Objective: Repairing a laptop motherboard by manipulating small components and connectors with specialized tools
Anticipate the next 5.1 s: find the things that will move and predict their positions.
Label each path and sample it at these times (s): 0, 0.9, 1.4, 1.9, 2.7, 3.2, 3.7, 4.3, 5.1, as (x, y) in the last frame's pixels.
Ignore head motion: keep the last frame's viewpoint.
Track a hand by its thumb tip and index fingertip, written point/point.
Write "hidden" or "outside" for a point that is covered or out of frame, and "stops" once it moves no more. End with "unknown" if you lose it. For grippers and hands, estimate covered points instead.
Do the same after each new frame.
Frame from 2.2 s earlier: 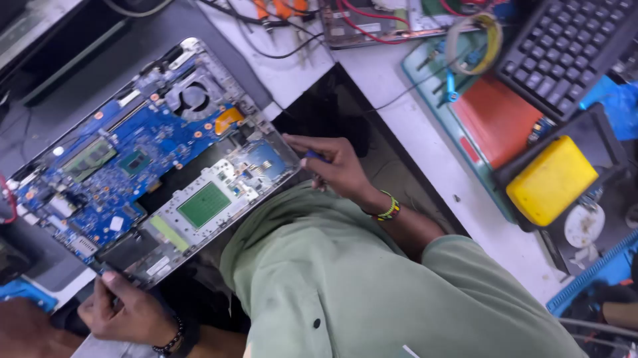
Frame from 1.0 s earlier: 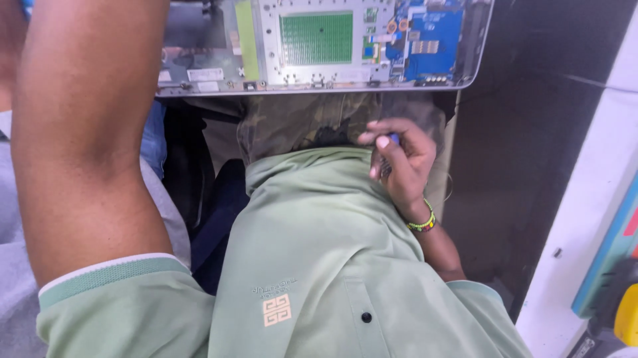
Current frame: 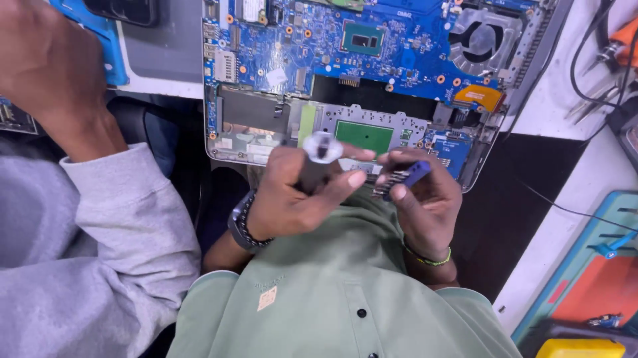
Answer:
purple screwdriver bit holder: (406, 178) (415, 163) (402, 172) (417, 180) (428, 188) (429, 185) (431, 176) (448, 177) (457, 171)
gray electric screwdriver: (318, 164) (373, 206) (369, 216) (372, 227) (363, 217) (365, 209) (375, 194) (392, 204) (350, 212)
left hand: (359, 181)/(367, 165) (392, 198)/(401, 177) (394, 194)/(400, 176) (406, 210)/(401, 194) (402, 205)/(408, 192) (408, 204)/(408, 189) (405, 205)/(406, 181) (410, 203)/(410, 180) (374, 220)/(358, 209)
right hand: (398, 186)/(398, 160) (411, 181)/(407, 164) (415, 191)/(393, 174) (425, 196)/(409, 177) (425, 210)/(427, 177) (426, 206)/(430, 174) (436, 200)/(433, 167) (441, 189)/(454, 171) (449, 188)/(476, 164)

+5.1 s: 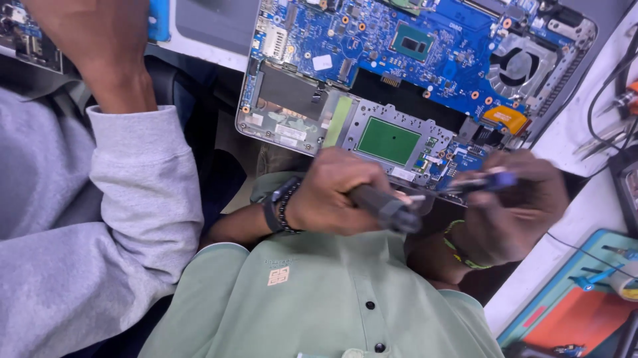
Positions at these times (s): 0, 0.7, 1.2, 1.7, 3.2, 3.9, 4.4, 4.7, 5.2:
purple screwdriver bit holder: (485, 182) (481, 48) (481, 48) (481, 48) (481, 48) (481, 48) (481, 48) (485, 50) outside
gray electric screwdriver: (379, 205) (401, 165) (399, 164) (405, 172) (407, 175) (399, 172) (402, 160) (376, 140) (344, 77)
thin metal screwdriver bit: (427, 195) (473, 177) (508, 164) hidden (485, 174) (478, 172) (493, 159) (468, 124) (404, 15)
left hand: (403, 216)/(386, 204) (394, 176)/(394, 171) (402, 183)/(404, 150) (405, 194)/(402, 144) (382, 182)/(403, 138) (385, 179)/(399, 133) (378, 159)/(396, 117) (373, 145)/(373, 97) (340, 121)/(322, 59)
right hand: (475, 197)/(502, 179) (435, 153)/(429, 160) (500, 162)/(503, 157) (476, 169)/(470, 158) (503, 178)/(508, 170) (488, 167)/(486, 166) (477, 180)/(482, 149) (499, 43)/(500, 25) (512, 9)/outside

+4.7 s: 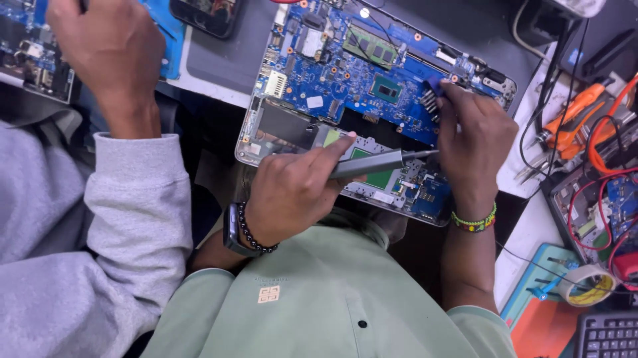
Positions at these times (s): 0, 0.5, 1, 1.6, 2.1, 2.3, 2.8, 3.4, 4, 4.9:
purple screwdriver bit holder: (434, 98) (470, 17) stops
gray electric screwdriver: (354, 167) (328, 114) (499, 82) (428, 87) (450, 100) (476, 96) (451, 76) (522, 123) (456, 88) (439, 61)
thin metal screwdriver bit: (427, 153) (375, 70) hidden hidden hidden hidden (370, 147) hidden hidden hidden
left hand: (351, 171)/(351, 131) (325, 150)/(310, 99) (333, 90)/(312, 44) (296, 75)/(309, 50) (298, 78)/(309, 56) (300, 47)/(304, 30) (293, 39)/(296, 36) (315, 56)/(314, 15) (321, 41)/(312, 31) (303, 35)/(307, 38)
right hand: (444, 94)/(443, 81) (450, 70)/(444, 58) (440, 99)/(453, 68) (436, 96)/(404, 112) (421, 143)/(426, 110) (416, 128)/(427, 103) (446, 86)/(462, 58) (534, 139)/(502, 112) (462, 104)/(433, 87) (444, 76)/(420, 87)

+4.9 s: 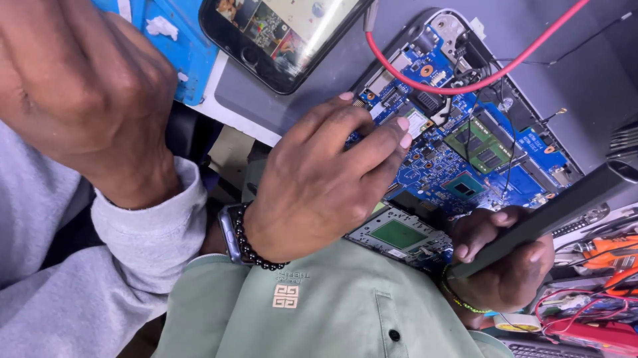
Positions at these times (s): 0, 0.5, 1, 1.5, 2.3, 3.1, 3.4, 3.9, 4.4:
gray electric screwdriver: (543, 219) (532, 224) (524, 221) (536, 240) (499, 216) (493, 212) (495, 212) (494, 215) (487, 243)
thin metal screwdriver bit: hidden hidden hidden hidden (377, 199) (411, 146) stops
small wireless card with white label: (414, 121) (414, 121) (416, 117) (390, 146) (350, 192) (354, 179) (355, 180) (358, 180) hidden
left hand: (397, 144)/(401, 142) (393, 140)/(394, 138) (391, 133)/(387, 147) (432, 141)/(435, 125) (329, 192)/(339, 185) (324, 176)/(337, 167) (326, 176)/(337, 165) (330, 177)/(341, 165) (333, 178)/(343, 167)
right hand: (535, 252)/(500, 221) (527, 255)/(488, 226) (523, 248)/(482, 226) (531, 266)/(489, 241) (498, 227)/(534, 209) (494, 248)/(538, 236) (512, 249)/(545, 229) (496, 247)/(539, 238) (456, 247)/(513, 246)

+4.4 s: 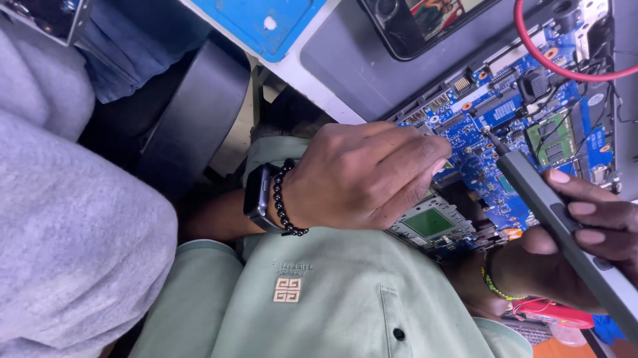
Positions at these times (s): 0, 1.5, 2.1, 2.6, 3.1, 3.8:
gray electric screwdriver: (566, 234) (565, 250) (559, 222) (562, 232) (539, 226) (560, 228)
small wireless card with white label: hidden (498, 242) (469, 242) (470, 252) (453, 239) (454, 234)
left hand: (436, 161)/(444, 150) (511, 248)/(516, 232) (505, 137)/(520, 134) (502, 115)/(527, 113) (489, 140)/(490, 138) (450, 160)/(518, 158)
right hand: (541, 237)/(586, 237) (480, 238)/(510, 239) (477, 239)/(505, 227) (479, 250)/(505, 239) (461, 237)/(490, 231) (467, 230)/(500, 232)

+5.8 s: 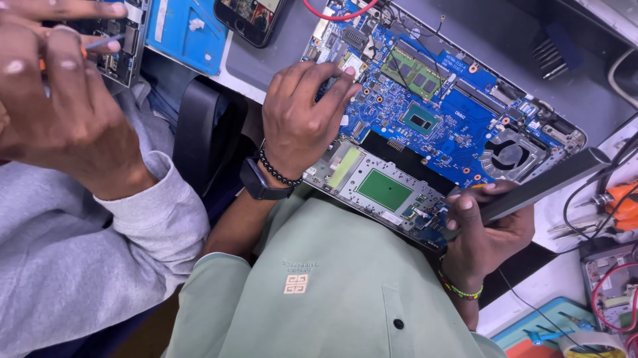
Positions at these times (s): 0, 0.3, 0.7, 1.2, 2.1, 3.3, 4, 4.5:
gray electric screwdriver: (533, 189) (536, 189) (536, 189) (536, 190) (538, 191) (525, 190) (591, 215) outside
left hand: (359, 83)/(351, 73) (359, 81)/(353, 68) (359, 76)/(350, 72) (363, 76)/(346, 68) (360, 67)/(351, 53) (349, 65)/(350, 44) (378, 94)/(376, 73) (545, 106)/(602, 93)
right hand: (467, 190)/(486, 193) (468, 191)/(485, 193) (469, 192)/(486, 192) (469, 193)/(487, 193) (472, 193)/(488, 193) (458, 195)/(476, 195) (568, 239)/(576, 187) outside

